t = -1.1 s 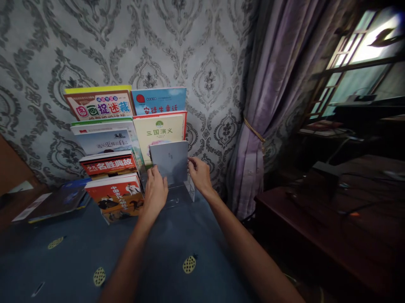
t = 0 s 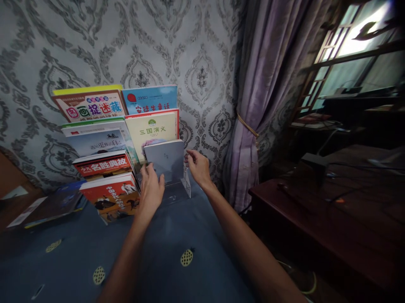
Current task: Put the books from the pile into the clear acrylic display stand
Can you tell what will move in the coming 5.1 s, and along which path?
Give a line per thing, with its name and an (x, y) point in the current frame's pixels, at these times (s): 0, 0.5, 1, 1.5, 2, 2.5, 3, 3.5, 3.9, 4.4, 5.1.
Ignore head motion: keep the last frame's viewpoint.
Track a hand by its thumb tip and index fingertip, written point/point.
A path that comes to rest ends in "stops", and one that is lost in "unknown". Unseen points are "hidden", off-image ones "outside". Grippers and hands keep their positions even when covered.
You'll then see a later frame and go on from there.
right hand: (188, 156)/(183, 151) (189, 155)/(186, 154) (180, 160)/(177, 154) (180, 161)/(177, 157) (182, 159)/(179, 157) (183, 158)/(180, 156) (182, 157)/(181, 157) (181, 157)/(182, 160) (183, 157)/(181, 156) (180, 158)/(177, 156) (180, 159)/(176, 155)

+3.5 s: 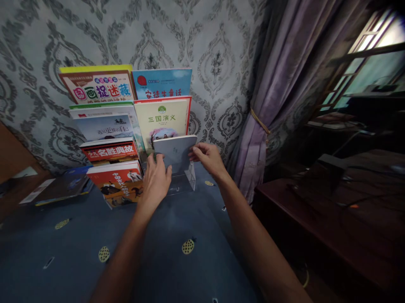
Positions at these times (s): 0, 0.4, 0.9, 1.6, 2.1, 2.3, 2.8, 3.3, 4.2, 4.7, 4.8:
blue-purple illustrated novel with dark back cover: (57, 189) (57, 189) (57, 189) (57, 189) (57, 189) (57, 189) (57, 189) (53, 189) (50, 209) (52, 245) (62, 253)
left hand: (168, 165)/(165, 157) (164, 164)/(164, 156) (160, 163)/(160, 153) (164, 164)/(160, 151) (169, 164)/(167, 150) (175, 173)/(176, 160) (113, 217)/(122, 219) (71, 197)/(67, 182) (63, 219)/(71, 206) (64, 255)/(78, 239) (75, 268)/(89, 248)
right hand: (190, 148)/(190, 152) (191, 148)/(190, 148) (189, 149)/(184, 147) (187, 150)/(184, 146) (187, 149)/(183, 151) (174, 155)/(176, 162) (140, 218)/(144, 226) (154, 222)/(153, 225) (153, 226)/(151, 230) stops

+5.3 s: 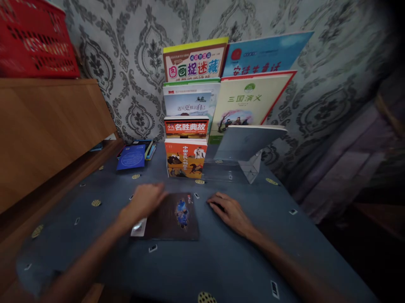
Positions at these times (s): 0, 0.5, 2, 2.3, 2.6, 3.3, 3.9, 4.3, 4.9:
blue-purple illustrated novel with dark back cover: (166, 216) (166, 216) (165, 215) (163, 214) (166, 215) (172, 283) (182, 252) (181, 213) (192, 230)
thin bright blue book: (132, 157) (133, 146) (136, 153) stops
left hand: (164, 193)/(161, 192) (123, 156)/(125, 152) (167, 213)/(174, 202) (154, 212)/(153, 199) (155, 225)/(151, 204) outside/(162, 243) (156, 258)/(161, 248) (164, 198)/(168, 202) (182, 214)/(184, 210)
right hand: (210, 203)/(206, 205) (211, 202)/(206, 204) (171, 224)/(177, 199) (173, 222)/(176, 199) (179, 215)/(179, 199) outside/(195, 263) (206, 265)/(202, 249) (202, 220)/(199, 224) (214, 214)/(217, 224)

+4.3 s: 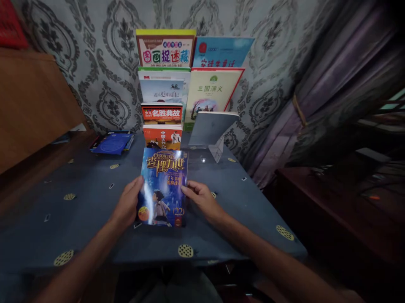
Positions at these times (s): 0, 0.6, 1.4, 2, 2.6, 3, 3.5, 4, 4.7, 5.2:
blue-purple illustrated novel with dark back cover: (163, 187) (173, 203) stops
left hand: (147, 174)/(150, 181) (164, 190)/(165, 188) (154, 186)/(157, 176) (150, 184)/(156, 173) (152, 184)/(156, 176) (151, 185)/(156, 176) (153, 184)/(157, 176) (169, 182)/(174, 174) (184, 210)/(191, 196) (187, 249)/(204, 234)
right hand: (180, 187)/(178, 193) (190, 187)/(193, 194) (179, 182)/(173, 176) (164, 210)/(150, 203) (164, 211)/(159, 196) (176, 195)/(170, 188) (183, 182)/(176, 175) (188, 179)/(179, 173) stops

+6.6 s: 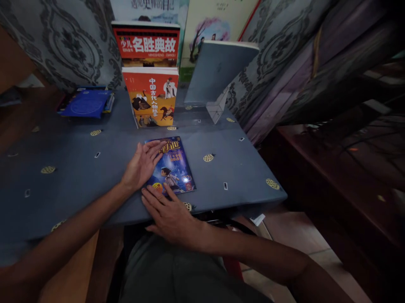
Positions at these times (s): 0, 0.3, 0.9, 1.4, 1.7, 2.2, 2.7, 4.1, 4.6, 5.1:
blue-purple illustrated novel with dark back cover: (168, 166) (169, 165) (169, 166) (170, 165) (170, 165) (169, 168) (169, 166) (191, 130) (202, 122) (235, 64)
left hand: (140, 138)/(161, 143) (140, 139)/(161, 144) (153, 149)/(168, 149) (175, 173)/(184, 162) (189, 193)/(193, 170) (164, 156)/(161, 143) (151, 144)/(145, 134) (174, 130)/(172, 131) (188, 119)/(182, 125) (215, 68)/(207, 80)
right hand: (144, 227)/(140, 200) (153, 227)/(147, 199) (182, 212)/(181, 179) (176, 150)/(171, 139) (176, 147)/(171, 137) (176, 147)/(172, 138) (175, 152)/(176, 139) (214, 130)/(214, 137) (223, 122)/(220, 127) (255, 67)/(246, 65)

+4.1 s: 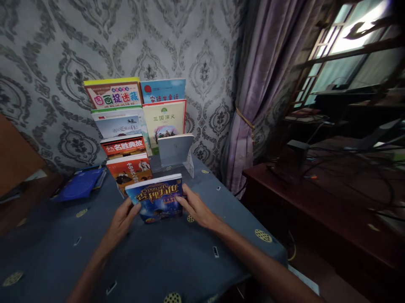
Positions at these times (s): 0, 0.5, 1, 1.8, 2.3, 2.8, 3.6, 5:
blue-purple illustrated novel with dark back cover: (158, 200) (168, 190) (179, 149) (176, 140) (174, 148) (173, 147) (171, 147) (170, 146)
left hand: (142, 204)/(145, 202) (155, 190)/(154, 194) (166, 155)/(163, 161) (163, 145)/(162, 146) (162, 148)/(160, 148) (161, 154)/(160, 149) stops
right hand: (176, 197)/(179, 202) (184, 187)/(185, 190) (192, 149)/(189, 147) (188, 139)/(185, 134) (186, 146)/(184, 144) (186, 145)/(184, 140) (186, 146)/(181, 141) (181, 154)/(173, 150)

